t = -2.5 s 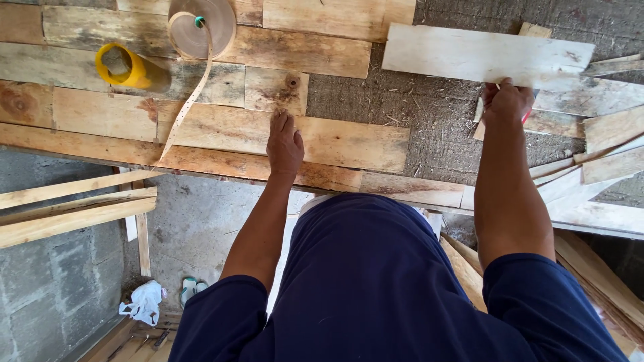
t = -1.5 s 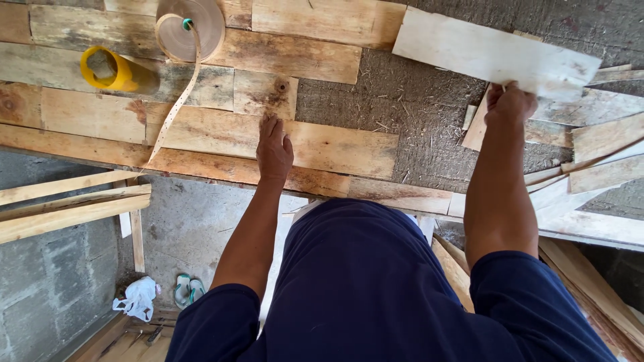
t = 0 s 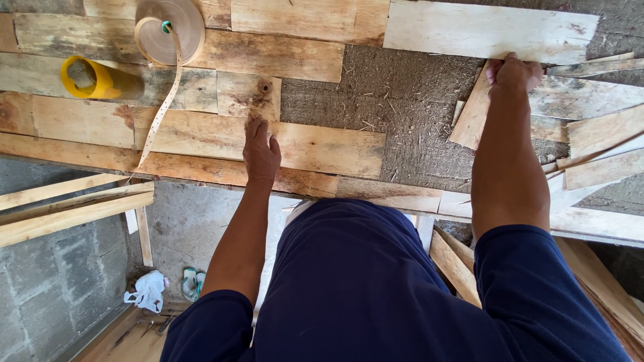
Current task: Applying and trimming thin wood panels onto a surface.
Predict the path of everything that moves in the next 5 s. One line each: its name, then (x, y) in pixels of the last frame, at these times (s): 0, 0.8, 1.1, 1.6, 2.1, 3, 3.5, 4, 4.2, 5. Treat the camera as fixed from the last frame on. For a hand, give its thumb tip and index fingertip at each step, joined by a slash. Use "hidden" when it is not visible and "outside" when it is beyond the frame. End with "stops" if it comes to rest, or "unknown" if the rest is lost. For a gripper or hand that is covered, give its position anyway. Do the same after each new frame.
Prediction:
whitish wood veneer panel: (489, 32) (489, 28) (487, 26) (454, 42) stops
short tan wood strip: (474, 109) (474, 109) (474, 109) (474, 109) (488, 82) (472, 117) stops
long white veneer with tan strip stack: (596, 173) (596, 173) (596, 173) (596, 173) (596, 173) (596, 173) (596, 173) (596, 173) (596, 173) (609, 166)
left hand: (273, 136)/(266, 122) (273, 134)/(266, 121) (274, 134)/(266, 120) (273, 133)/(266, 121) (271, 131)/(262, 114) (288, 209)/(263, 173) (284, 209)/(261, 175) (303, 205)/(266, 176) (319, 202)/(285, 176) (338, 201)/(313, 174)
right hand: (516, 53)/(515, 57) (512, 50)/(508, 54) (512, 47)/(508, 53) (517, 61)/(509, 57) (464, 111)/(460, 106) (344, 226)/(348, 216) (351, 218)/(355, 209) (474, 186)/(496, 183) (516, 180)/(557, 186) (539, 175)/(541, 179)

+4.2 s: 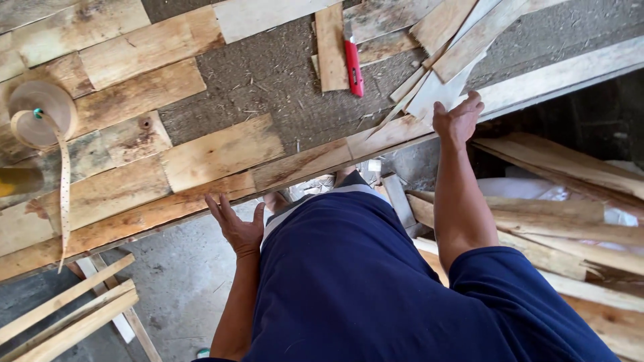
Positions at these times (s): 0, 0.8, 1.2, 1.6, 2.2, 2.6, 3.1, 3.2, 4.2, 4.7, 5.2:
red utility knife: (353, 63) (353, 63) (353, 63) (353, 63) (364, 65) (370, 59) (360, 97) (349, 115) (339, 133) (340, 120) (342, 109)
long white veneer with tan strip stack: (469, 52) (483, 49) (519, 41) (528, 41) stops
left hand: (264, 203)/(219, 192) (278, 194)/(243, 179) (273, 191)/(245, 174) (275, 185)/(264, 174) (272, 186)/(263, 176) (269, 190)/(258, 179) (270, 191)/(258, 179) (271, 190)/(257, 178) (247, 143)/(230, 132) outside outside
right hand: (435, 106)/(470, 93) (457, 93)/(461, 96) (488, 75)/(491, 77) (386, 83)/(390, 67) (345, 86)/(363, 66) (368, 72)/(372, 65) (355, 101)/(369, 105) (354, 118)/(361, 110) (346, 138)/(361, 122) (345, 130)/(364, 120) (343, 126)/(362, 116)

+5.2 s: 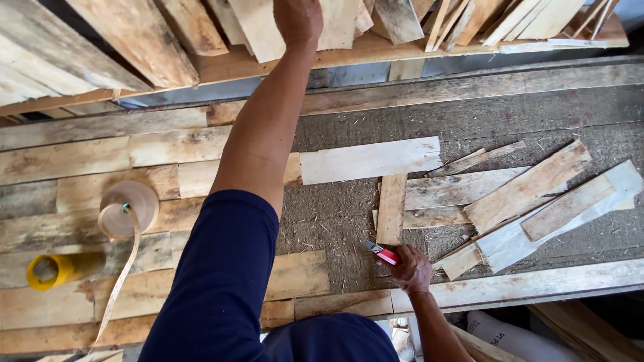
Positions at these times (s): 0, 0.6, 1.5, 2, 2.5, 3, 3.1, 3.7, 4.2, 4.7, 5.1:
red utility knife: (385, 255) (386, 250) (380, 255) (374, 258) (369, 291) (402, 262) (407, 254) (411, 233) (397, 223) (403, 193) (400, 185)
wide tan wood veneer panel: (262, 28) (255, 17) (261, 200) (265, 265) (234, 288) (262, 264) (269, 263) (297, 244) (299, 222) (310, 181) (313, 170)
left hand: outside outside (259, 201)/(260, 201) (259, 241)/(264, 224) (237, 247)/(253, 222) (215, 266)/(226, 247) (236, 260)/(232, 246) (262, 254)/(255, 244) (268, 239)/(261, 233) (231, 193)/(226, 189) (233, 149)/(229, 128)
right hand: (377, 261)/(395, 255) (377, 256)/(395, 251) (383, 264)/(383, 250) (363, 272)/(358, 262) (352, 311)/(345, 300) (376, 276)/(374, 267) (384, 265)/(383, 256) (383, 240)/(393, 234) (373, 230)/(380, 227) (379, 194)/(388, 191) (377, 186)/(385, 183)

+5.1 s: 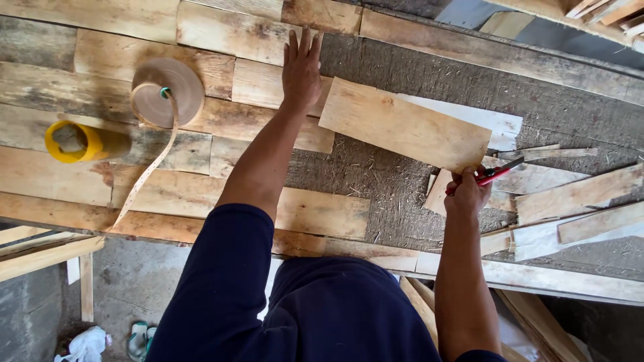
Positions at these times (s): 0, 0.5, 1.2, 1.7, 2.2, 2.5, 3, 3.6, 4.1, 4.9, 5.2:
red utility knife: (495, 174) (509, 134) (502, 113) (499, 106) (499, 106) (500, 105) (498, 103) (487, 98) (479, 96) (364, 83) (343, 77)
wide tan wood veneer panel: (404, 125) (414, 95) (410, 84) (407, 79) (405, 79) (406, 78) (404, 78) (402, 73) (399, 74) stops
left hand: (311, 64)/(317, 33) (310, 68)/(316, 38) (329, 64)/(314, 44) (334, 78)/(313, 45) (335, 78)/(314, 44) (336, 77)/(313, 43) (335, 78)/(313, 44) (335, 80)/(323, 44) (335, 79)/(324, 46) (334, 81)/(307, 41) (333, 86)/(306, 43)
right hand: (469, 166)/(478, 166) (482, 128)/(491, 126) (476, 110)/(486, 109) (472, 103)/(482, 102) (472, 105)/(482, 103) (472, 104)/(482, 102) (470, 104)/(481, 103) (467, 103)/(477, 101) (464, 102)/(472, 102) (374, 86)/(374, 85) (356, 79)/(355, 76)

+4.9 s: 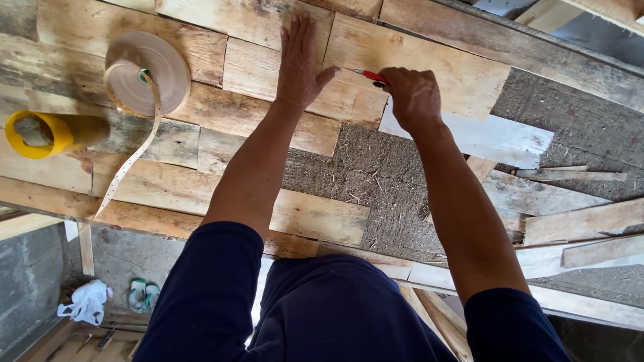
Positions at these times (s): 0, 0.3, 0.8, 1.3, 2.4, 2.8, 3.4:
red utility knife: (374, 77) (350, 67) (350, 70) (349, 70) (345, 68) (350, 95) (388, 242)
wide tan wood veneer panel: (417, 66) (413, 66) (411, 66) (411, 66) (411, 66) (411, 86) (427, 163)
left hand: (340, 67)/(310, 18) (338, 74)/(309, 20) (338, 75)/(308, 19) (339, 75)/(309, 20) (344, 83)/(307, 17) (324, 52)/(314, 40) (356, 196)/(355, 178)
right hand: (386, 83)/(386, 81) (366, 72)/(364, 68) (367, 77)/(363, 71) (369, 77)/(363, 70) (365, 80)/(364, 73) (371, 102)/(371, 99) (406, 247)/(405, 243)

